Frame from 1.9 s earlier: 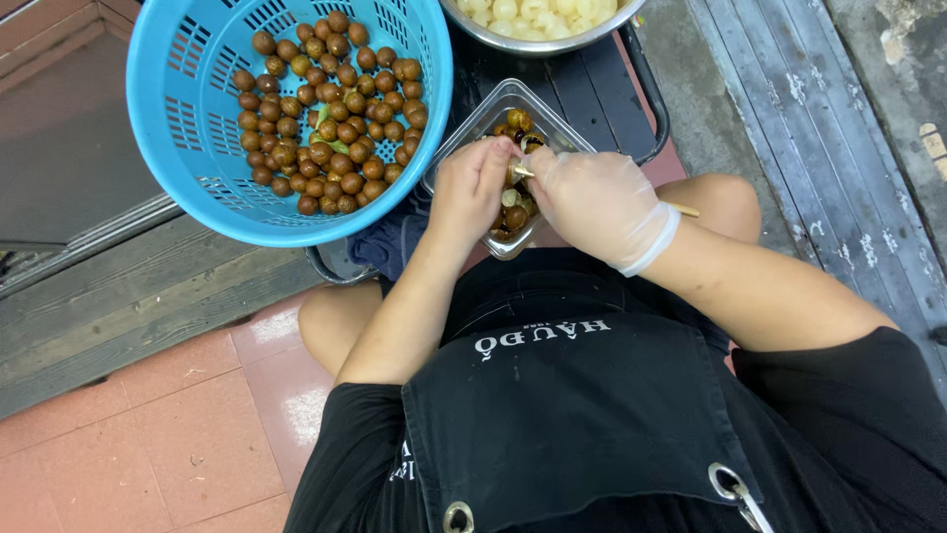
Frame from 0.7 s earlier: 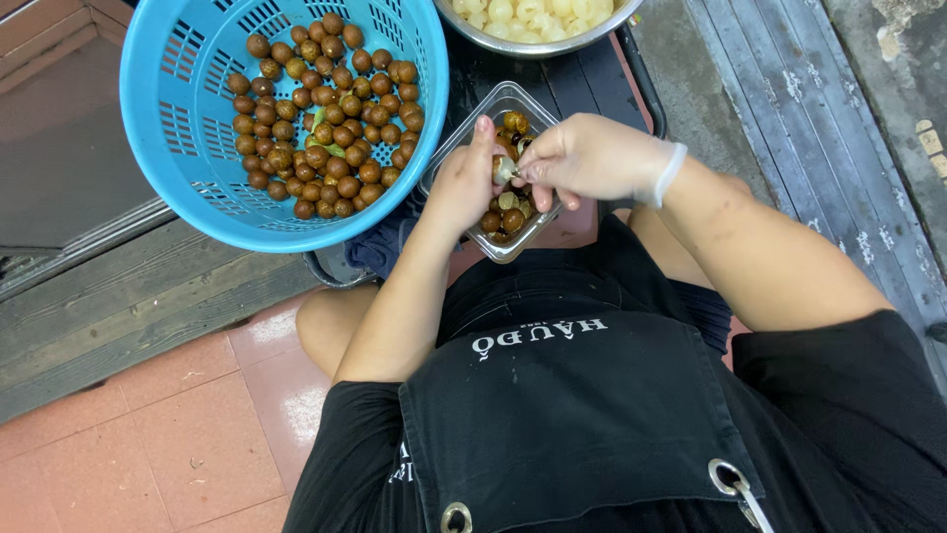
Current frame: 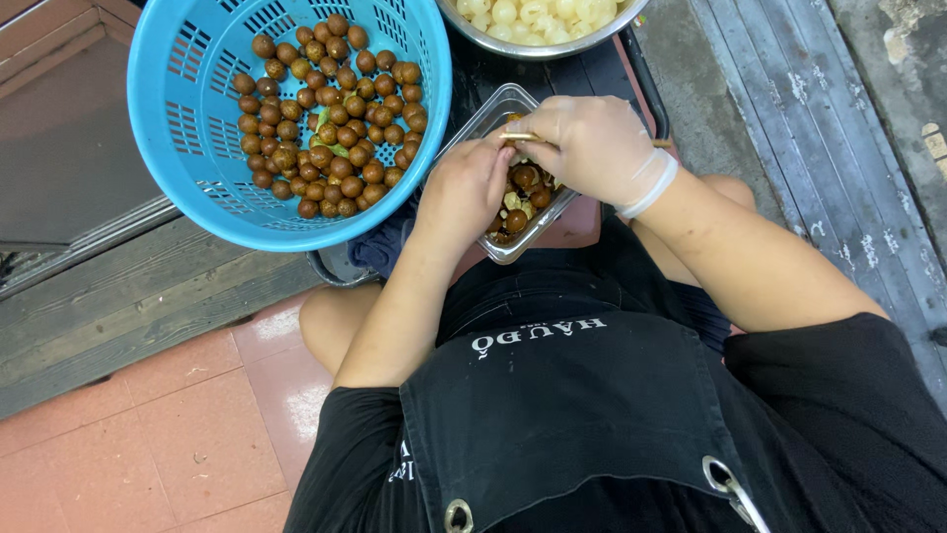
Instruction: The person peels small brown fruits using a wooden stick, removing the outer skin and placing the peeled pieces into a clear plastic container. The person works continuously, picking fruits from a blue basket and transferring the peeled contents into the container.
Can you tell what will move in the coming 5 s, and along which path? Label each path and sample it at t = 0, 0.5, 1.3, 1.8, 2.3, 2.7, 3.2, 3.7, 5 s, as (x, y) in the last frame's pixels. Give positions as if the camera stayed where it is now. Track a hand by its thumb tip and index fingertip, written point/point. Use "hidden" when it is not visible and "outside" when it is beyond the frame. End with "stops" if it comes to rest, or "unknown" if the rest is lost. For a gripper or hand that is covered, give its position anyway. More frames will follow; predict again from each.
wooden peeling stick: (521, 136) (525, 119) (527, 148) (526, 153) (533, 125) (532, 119) (531, 112) (525, 148) hidden
small brown longan fruit: (507, 147) (518, 151) (514, 147) (503, 151) (511, 123) hidden hidden hidden hidden
left hand: (508, 154)/(506, 138) (506, 148)/(512, 135) (501, 137)/(496, 125) (489, 143)/(480, 130) (489, 139)/(477, 119) (402, 108)/(398, 99) (372, 112)/(370, 86) (411, 89)/(398, 56) (352, 118)/(371, 103)
right hand: (522, 144)/(514, 131) (528, 139)/(537, 137) (543, 160)/(509, 122) (545, 154)/(509, 118) (531, 131)/(501, 107) unknown

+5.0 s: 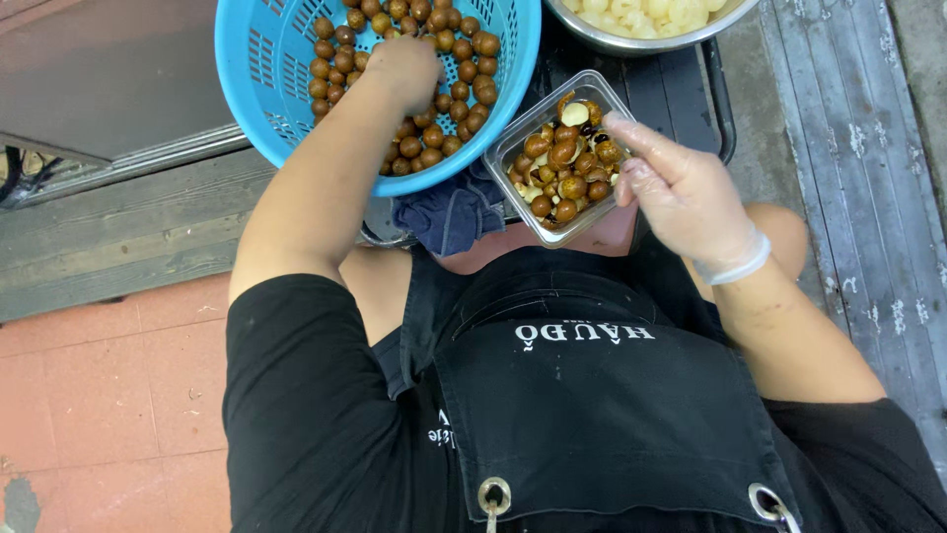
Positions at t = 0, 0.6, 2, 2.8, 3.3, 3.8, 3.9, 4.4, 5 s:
wooden peeling stick: hidden hidden (764, 187) (595, 161) (588, 148) (592, 153) (593, 157) (597, 168) (739, 211)
small brown longan fruit: hidden (568, 113) (573, 142) (566, 148) (564, 137) (574, 147) (579, 151) (573, 164) (569, 169)
left hand: (414, 94)/(434, 83) (552, 118)/(572, 74) (571, 153)/(575, 124) (560, 165)/(565, 130) (561, 158)/(561, 122) (574, 160)/(581, 128) (576, 160)/(586, 136) (572, 140)/(575, 150) (567, 140)/(560, 169)
right hand: (627, 168)/(606, 126) (626, 157)/(610, 105) (620, 158)/(586, 112) (609, 170)/(606, 138) (601, 158)/(591, 159) (603, 164)/(605, 161) (600, 167)/(612, 166) (595, 178)/(614, 173) (601, 183)/(610, 177)

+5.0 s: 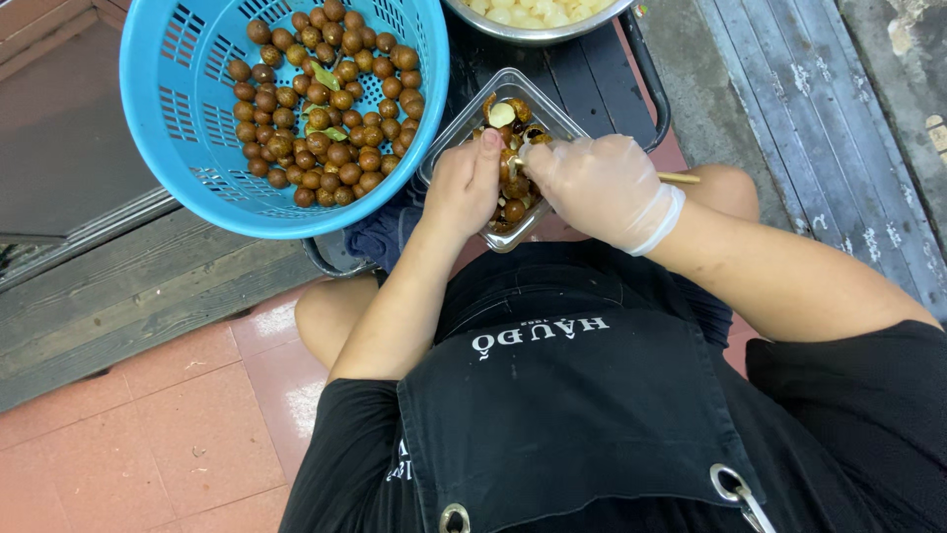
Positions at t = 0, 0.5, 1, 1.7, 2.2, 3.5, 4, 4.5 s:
wooden peeling stick: (678, 178) (513, 156) (611, 185) (636, 196) (543, 119) (559, 104) (559, 104) (524, 146)
small brown longan fruit: (507, 163) (501, 153) (497, 148) (505, 145) (505, 141) (507, 124) stops
left hand: (498, 135)/(501, 163) (483, 114)/(512, 161) (484, 111)/(504, 168) (495, 146)/(508, 138) (499, 152)/(506, 109) (503, 144)/(501, 114) (491, 132)/(488, 107) (497, 133)/(498, 108)
right hand: (539, 172)/(546, 165) (525, 159)/(521, 179) (525, 155)/(516, 175) (544, 143)/(533, 159) (529, 147)/(530, 122) (513, 130)/(518, 107) (524, 135)/(518, 104) (521, 153)/(515, 126)

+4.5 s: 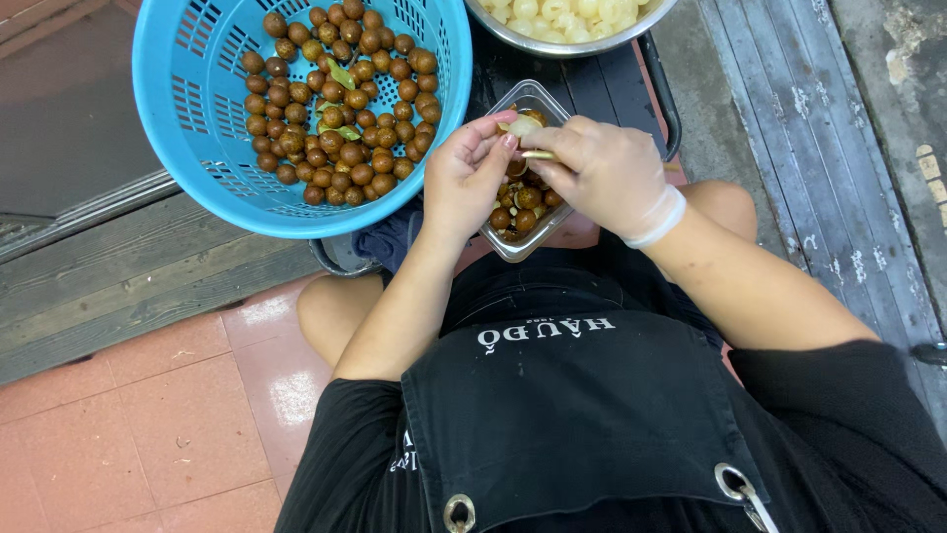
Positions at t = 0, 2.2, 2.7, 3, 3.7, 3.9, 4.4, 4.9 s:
wooden peeling stick: (539, 154) (612, 75) (533, 151) (682, 179) (707, 168) (687, 166) (553, 123) (548, 169)
small brown longan fruit: hidden hidden (377, 101) (479, 130) (511, 153) (509, 155) (519, 163) (508, 146)
left hand: (512, 140)/(513, 115) (353, 98)/(338, 84) (378, 124)/(369, 88) (461, 139)/(473, 101) (496, 152)/(516, 132) (496, 153)/(513, 133) (506, 170)/(526, 140) (500, 161)/(505, 124)
right hand: (535, 161)/(531, 135) (626, 91)/(610, 53) (540, 169)/(513, 142) (537, 165)/(503, 117) (549, 174)/(508, 132) (540, 164)/(507, 131) (560, 138)/(541, 122) (558, 184)/(554, 162)

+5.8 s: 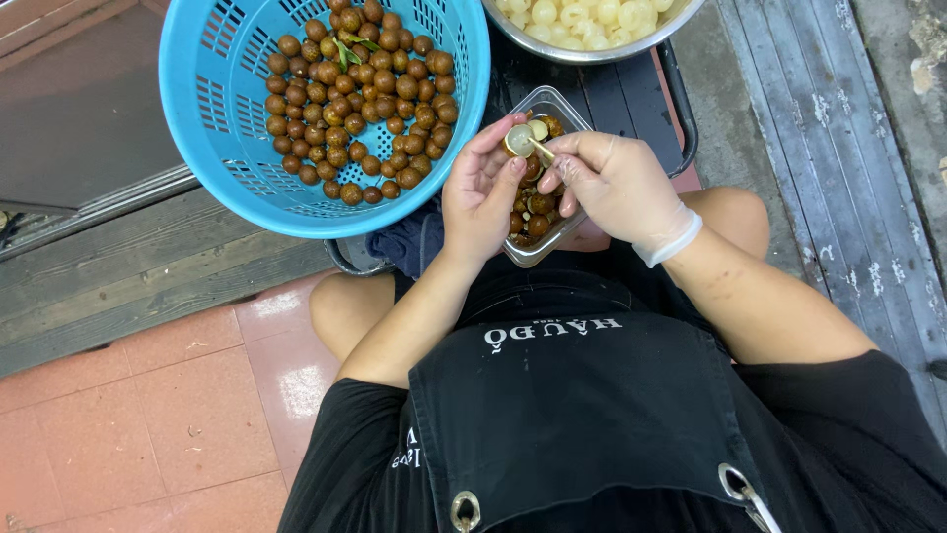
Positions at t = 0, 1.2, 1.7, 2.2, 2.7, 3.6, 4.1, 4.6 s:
wooden peeling stick: (542, 148) (552, 164) (703, 190) (639, 195) (548, 147) (563, 143) (669, 92) (603, 162)
small brown longan fruit: (519, 141) (528, 163) (528, 173) (513, 164) (532, 161) (544, 154) hidden hidden
left hand: (521, 163)/(511, 123) (516, 161)/(527, 139) (519, 154)/(522, 178) (497, 141)/(512, 188) (528, 179)/(533, 141) (527, 157)/(526, 131) (396, 142)/(409, 117) (349, 137)/(338, 122)
right hand: (560, 161)/(542, 156) (553, 172)/(560, 159) (559, 180)/(568, 175) (551, 162)/(541, 189) (548, 160)/(545, 144) (544, 163)/(545, 136) outside/(643, 18) (590, 89)/(549, 70)

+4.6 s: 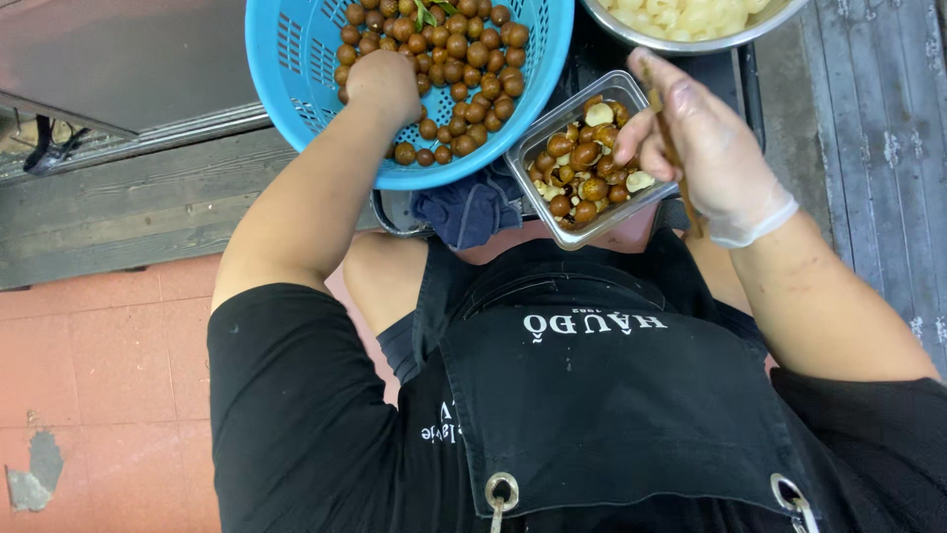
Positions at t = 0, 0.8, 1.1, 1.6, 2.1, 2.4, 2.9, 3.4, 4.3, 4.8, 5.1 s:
wooden peeling stick: (675, 160) (652, 123) (821, 186) (664, 134) (838, 194) (843, 179) (644, 132) (625, 148) (777, 215) (784, 206) (782, 203)
small brown longan fruit: hidden (606, 105) (601, 122) (595, 129) (606, 130) (603, 140) (609, 166) (594, 136) (592, 164) (599, 161) (599, 168)
left hand: (404, 103)/(396, 86) (585, 114)/(603, 79) (590, 129)/(611, 96) (579, 121)/(620, 95) (592, 131)/(621, 98) (591, 137)/(617, 119) (601, 171)/(624, 160) (588, 154)/(598, 106) (593, 119)/(601, 154) (591, 140)/(598, 144) (595, 137)/(584, 177)
right hand: (683, 80)/(633, 58) (656, 140)/(642, 80) (647, 156)/(620, 92) (670, 154)/(661, 80) (659, 163)/(636, 101) (656, 166)/(621, 110) (655, 140)/(633, 115) (639, 169)/(631, 153) (627, 176)/(636, 170) (623, 172)/(634, 164) (625, 180)/(626, 172)

